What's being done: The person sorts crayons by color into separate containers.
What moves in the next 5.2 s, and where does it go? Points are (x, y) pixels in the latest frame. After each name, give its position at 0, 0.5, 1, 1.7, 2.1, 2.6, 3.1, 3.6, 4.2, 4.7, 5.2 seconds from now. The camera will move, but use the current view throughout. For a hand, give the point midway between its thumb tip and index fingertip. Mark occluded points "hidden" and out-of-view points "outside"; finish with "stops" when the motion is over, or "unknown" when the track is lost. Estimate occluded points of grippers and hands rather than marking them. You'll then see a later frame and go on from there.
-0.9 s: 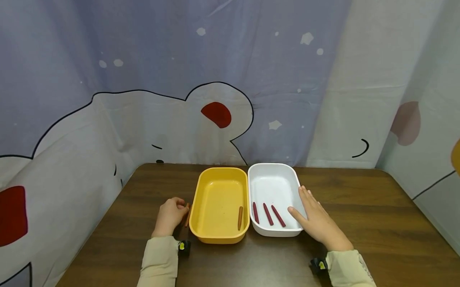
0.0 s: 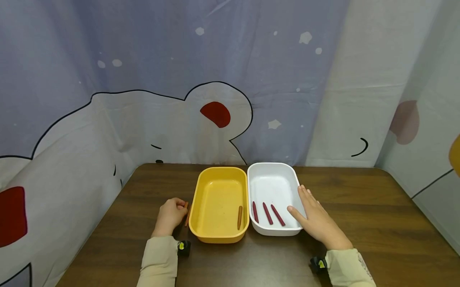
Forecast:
brown crayon: (185, 209) (184, 205) (188, 200) (208, 203) (217, 208) (224, 214) (231, 218) stops
left hand: (183, 206) (183, 199) (188, 191) (208, 196) (217, 200) (223, 204) (223, 207) (222, 200) (197, 187) (188, 194) (189, 204)

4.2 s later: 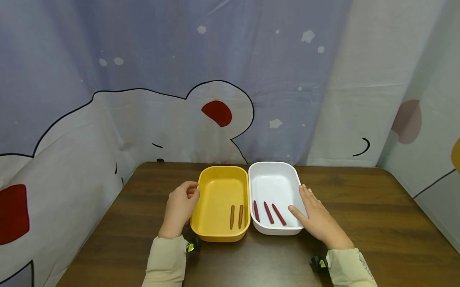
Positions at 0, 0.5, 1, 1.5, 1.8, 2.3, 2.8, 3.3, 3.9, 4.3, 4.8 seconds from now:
brown crayon: (189, 217) (189, 217) hidden hidden hidden hidden (186, 201) (198, 198) (214, 204) (217, 210) (221, 216)
left hand: (198, 186) (189, 193) (190, 203) (190, 205) (190, 205) (187, 200) (188, 192) (197, 189) (214, 196) (217, 200) (220, 206)

